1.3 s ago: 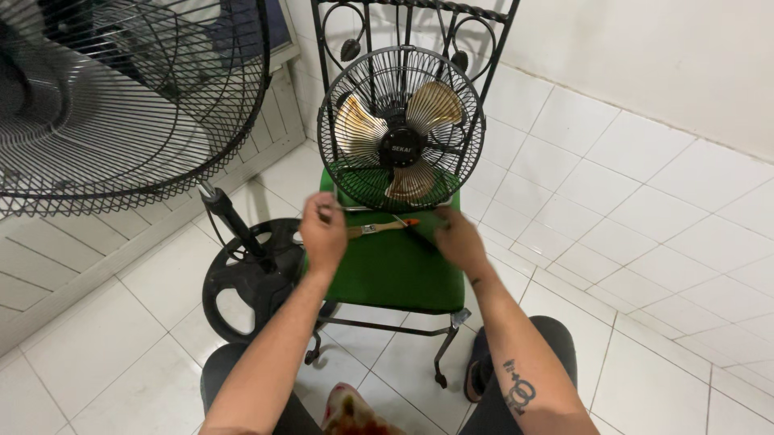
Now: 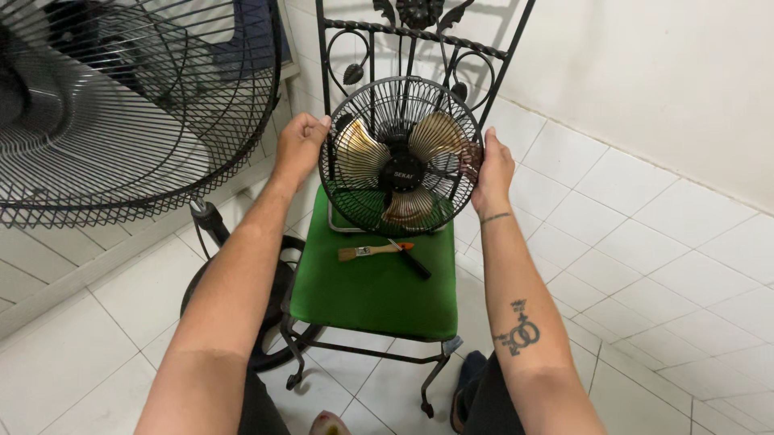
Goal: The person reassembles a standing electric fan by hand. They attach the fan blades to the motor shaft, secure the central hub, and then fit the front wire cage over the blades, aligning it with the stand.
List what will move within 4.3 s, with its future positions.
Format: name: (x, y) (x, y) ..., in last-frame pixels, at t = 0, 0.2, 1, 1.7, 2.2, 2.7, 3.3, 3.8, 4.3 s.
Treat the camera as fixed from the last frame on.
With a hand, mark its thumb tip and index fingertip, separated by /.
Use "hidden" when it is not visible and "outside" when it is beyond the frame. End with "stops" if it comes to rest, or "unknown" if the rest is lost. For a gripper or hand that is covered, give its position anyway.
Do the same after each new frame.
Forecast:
left hand: (326, 122)/(322, 136) (324, 124)/(319, 112) (362, 160)/(318, 122) (363, 169)/(321, 126) (361, 167)/(316, 132) (360, 169)/(315, 135) (354, 237)/(321, 198) (346, 254)/(341, 235) (350, 261)/(350, 243)
right hand: (493, 130)/(480, 138) (470, 154)/(490, 144) (443, 174)/(490, 145) (441, 175)/(480, 147) (441, 178)/(481, 152) (437, 179)/(482, 153) (431, 222)/(481, 181) (424, 264)/(433, 247) (419, 274)/(427, 257)

